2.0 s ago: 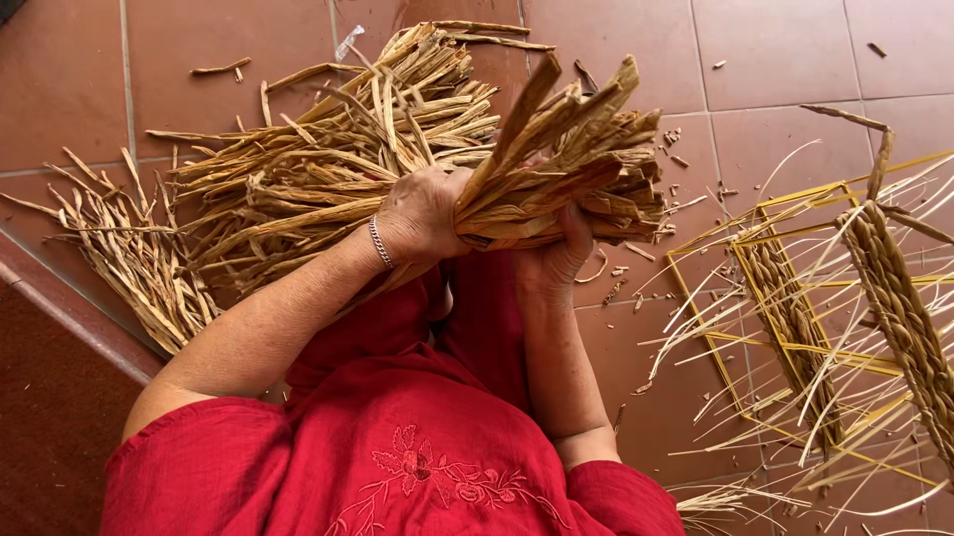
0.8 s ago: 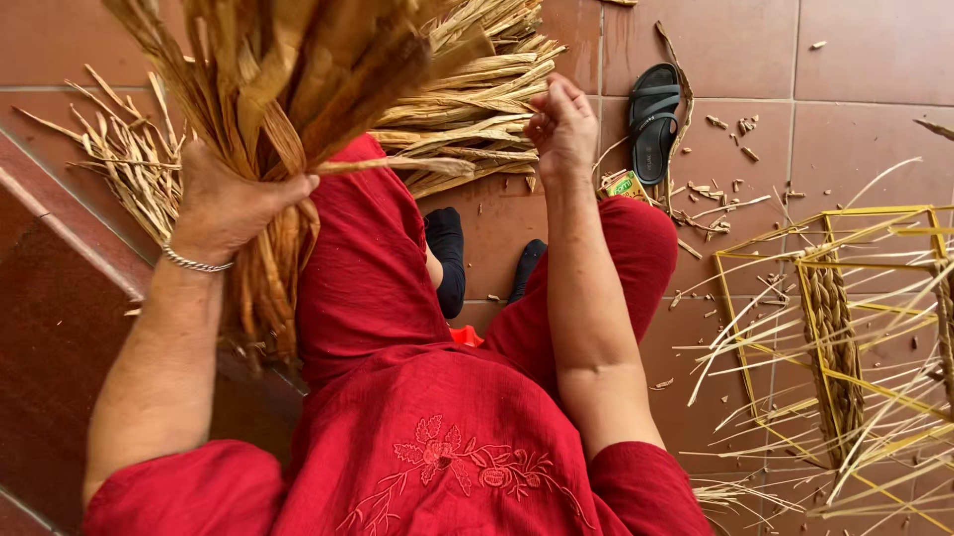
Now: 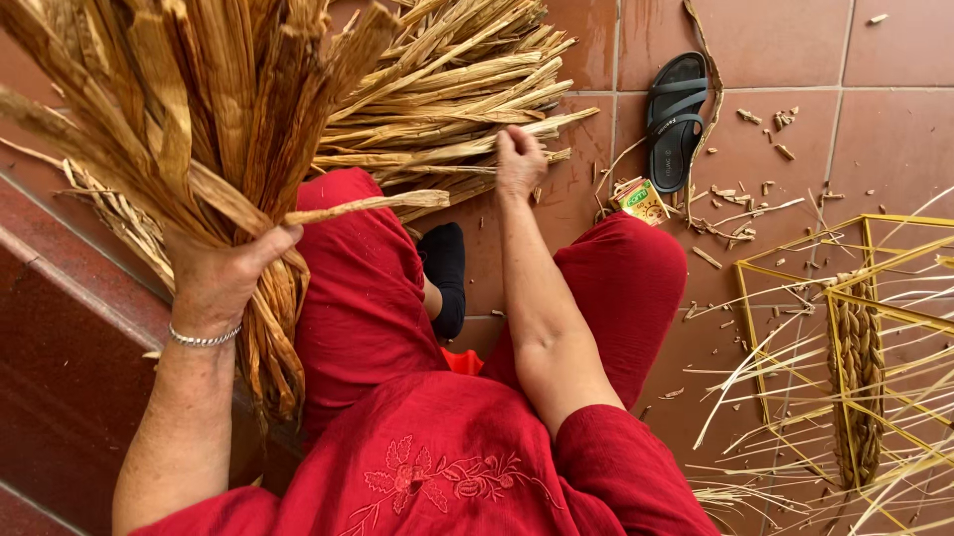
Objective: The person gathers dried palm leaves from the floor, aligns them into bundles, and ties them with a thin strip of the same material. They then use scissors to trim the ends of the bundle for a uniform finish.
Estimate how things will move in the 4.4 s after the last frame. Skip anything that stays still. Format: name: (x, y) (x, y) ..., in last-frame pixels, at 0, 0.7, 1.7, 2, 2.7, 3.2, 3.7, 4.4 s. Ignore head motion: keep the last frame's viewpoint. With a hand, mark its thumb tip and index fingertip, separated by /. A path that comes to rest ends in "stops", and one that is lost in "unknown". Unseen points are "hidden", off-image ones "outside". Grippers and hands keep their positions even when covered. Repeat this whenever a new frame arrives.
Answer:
thick bundle of golden dried leaves: (231, 208) (223, 220) (392, 189) (485, 222) (536, 260) (472, 309) (488, 318) (475, 311)
thin dried leaf tying strip: (514, 134) hidden (505, 173) (589, 228) (579, 401) (517, 276) (507, 292) (536, 301)
left hand: (293, 233)/(242, 168) (275, 238)/(241, 189) (431, 217)/(406, 171) (516, 292)/(506, 191) (561, 320)/(565, 188) (511, 298)/(532, 235) (513, 290)/(541, 267) (522, 310)/(535, 295)
right hand: (499, 117)/(509, 107) (465, 192)/(448, 171) (447, 151)/(448, 153) (526, 158)/(515, 167) (599, 403)/(576, 377) (528, 377)/(521, 384) (539, 337)/(542, 338) (539, 305)/(552, 302)

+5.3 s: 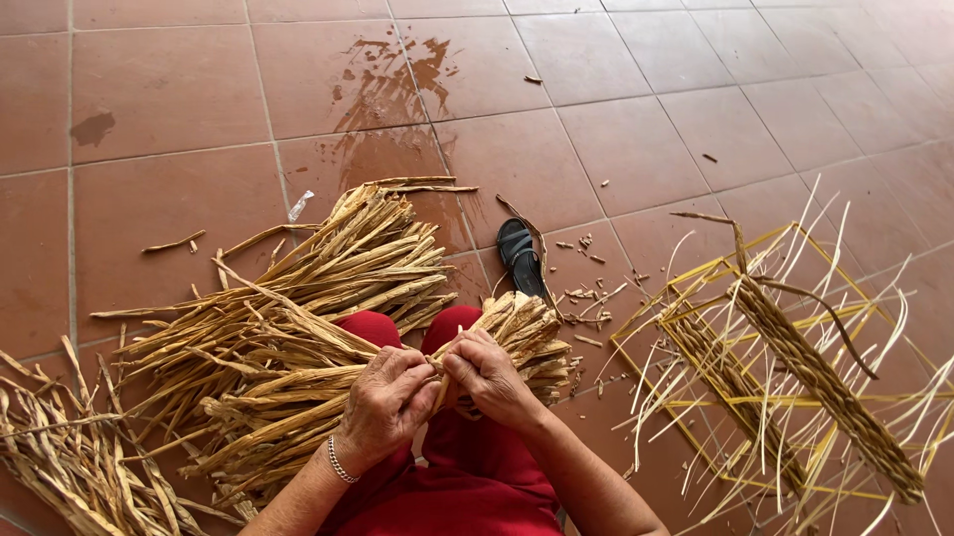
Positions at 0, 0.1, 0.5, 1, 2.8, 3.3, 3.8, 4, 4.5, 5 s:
thick bundle of golden dried leaves: (402, 380) (403, 380) (411, 376) (417, 383) hidden outside outside outside outside hidden
thin dried leaf tying strip: (435, 362) (435, 361) (436, 382) (442, 387) hidden outside outside outside outside hidden
left hand: (436, 388)/(428, 370) (444, 398)/(429, 375) (403, 370)/(392, 372) (406, 378)/(395, 343) unknown
right hand: (446, 359)/(444, 366) (442, 363)/(441, 366) (461, 380)/(462, 379) (486, 393)/(484, 386) (384, 267)/(380, 266) (370, 239)/(362, 244) (338, 209)/(338, 215) (332, 207)/(331, 211) (345, 213)/(348, 218) (344, 228)/(344, 229)

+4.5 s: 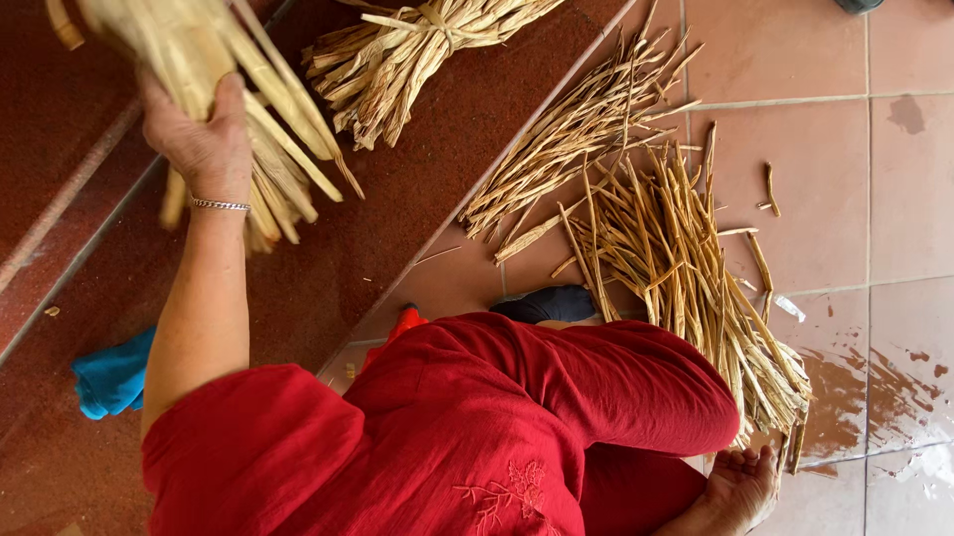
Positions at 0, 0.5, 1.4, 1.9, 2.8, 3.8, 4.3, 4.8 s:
bundle of wide pale dried leaves: (201, 74) (455, 44) (436, 50) (362, 129) (413, 165) stops
slim bunch of brown dried leaves: hidden hidden hidden hidden (647, 373) (602, 378) (610, 379) (583, 373)
left hand: (240, 62)/(177, 30) (495, 75)/(515, 14) (467, 93)/outside (387, 94)/(372, 63) (646, 398)/(688, 395) (585, 381)/(603, 388) (567, 387)/(646, 405) (567, 380)/(616, 396)
right hand: (785, 442)/(775, 439) (769, 443)/(766, 438) (749, 451)/(745, 447) (687, 524)/(686, 519) outside outside outside outside

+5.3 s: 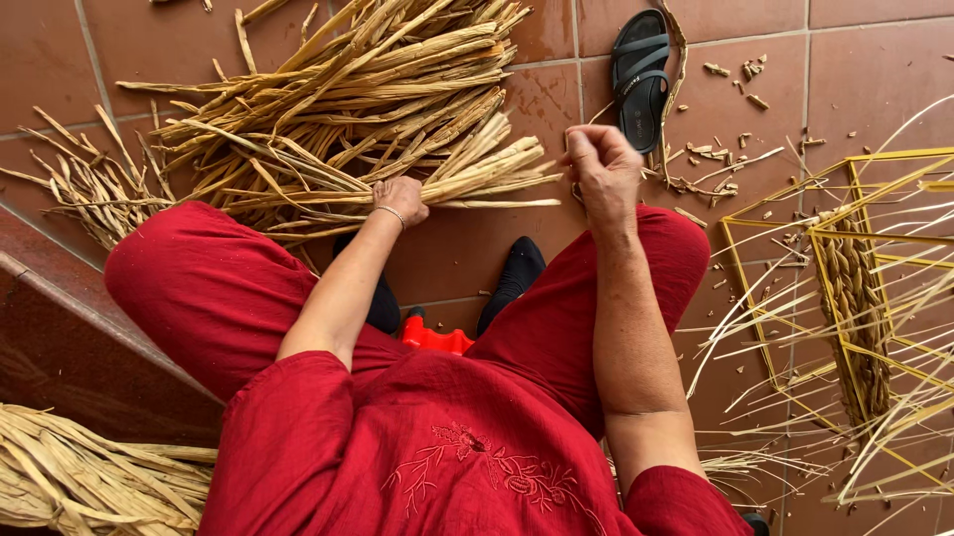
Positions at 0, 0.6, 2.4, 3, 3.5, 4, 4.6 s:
slim bunch of brown dried leaves: (402, 186) (494, 169) (509, 152) (518, 148) (510, 177) (472, 165) (437, 160)
left hand: (424, 208)/(418, 195) (470, 235)/(462, 170) unknown
right hand: (574, 130)/(567, 132) (531, 150)/(478, 120) (509, 103)/(503, 95) (519, 95)/(526, 89) (498, 163)/(509, 130) (494, 189)/(473, 144) (464, 186)/(474, 157)

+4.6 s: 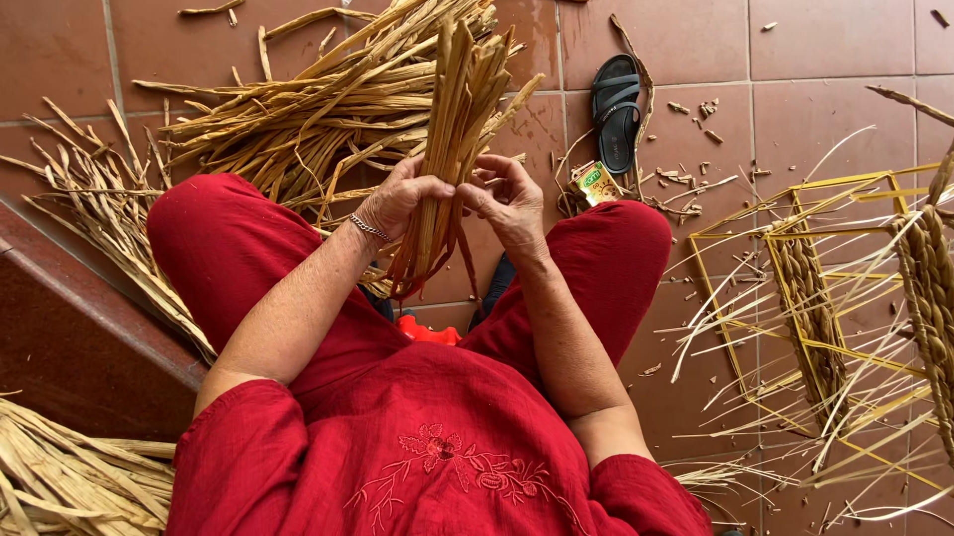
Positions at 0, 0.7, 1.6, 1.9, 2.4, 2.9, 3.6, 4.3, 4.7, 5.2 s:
slim bunch of brown dried leaves: (444, 164) (430, 145) (472, 201) (460, 210) (478, 198) (502, 244) (525, 238) (512, 232) (498, 220) (508, 218)
few dried leaf strips: hidden hidden hidden hidden hidden (433, 190) (430, 196) (437, 160) (482, 162) (483, 175)
left hand: (445, 190)/(464, 162) (445, 181)/(448, 151) (478, 254)/(495, 180) (471, 248)/(486, 168) (486, 217)/(488, 150) (463, 178)/(460, 171) (456, 185)/(458, 172) (448, 162)/(442, 153) (487, 169)/(494, 180) (493, 197)/(491, 170)
right hand: (468, 188)/(477, 164) (447, 209)/(460, 209) (551, 127)/(504, 97) (616, 106)/(559, 71) (488, 191)/(501, 152) (537, 187)/(537, 193) (555, 187)/(551, 197) (545, 180)/(542, 189) (555, 159)/(544, 140) (527, 183)/(526, 163)

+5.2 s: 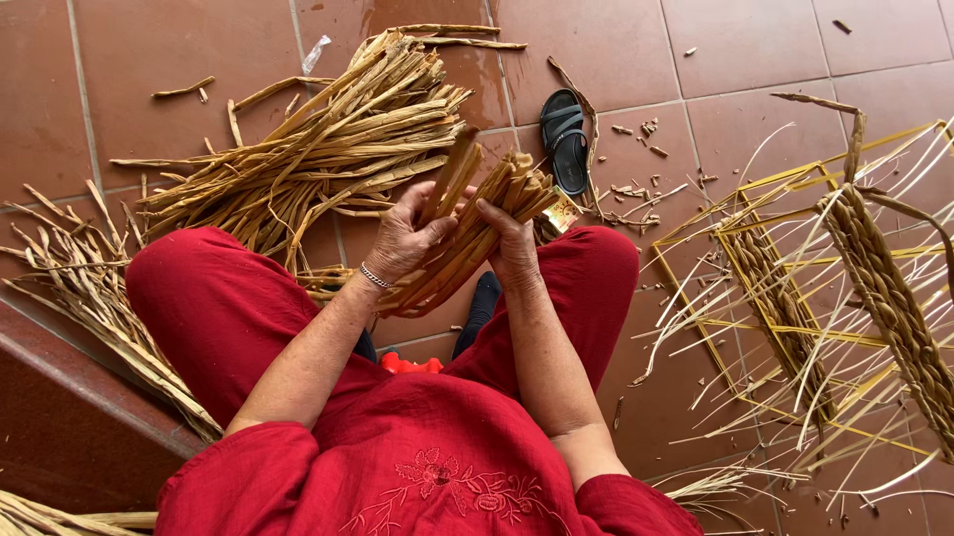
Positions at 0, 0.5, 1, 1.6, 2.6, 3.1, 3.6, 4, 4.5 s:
slim bunch of brown dried leaves: (470, 238) (465, 240) (470, 246) (451, 248) (457, 248) (459, 241) (460, 242) (446, 220) (436, 199)
handful of dried leaves: hidden hidden hidden (339, 130) (341, 134) (363, 163) (359, 133) (351, 106) hidden
left hand: (452, 220)/(448, 196) (443, 210)/(449, 203) (460, 218)/(466, 214) (384, 156)/(324, 67) (343, 143)/(352, 121) (393, 179)/(376, 119) (378, 138)/(384, 115) (369, 148)/(373, 127) (406, 215)/(425, 184)
right hand: (482, 204)/(480, 187) (479, 213)/(478, 186) (480, 211)/(481, 191) (488, 202)/(487, 197) (483, 207)/(483, 202) (480, 204)/(479, 201) (482, 201)/(482, 193) (484, 173)/(478, 154) (457, 201)/(462, 166)

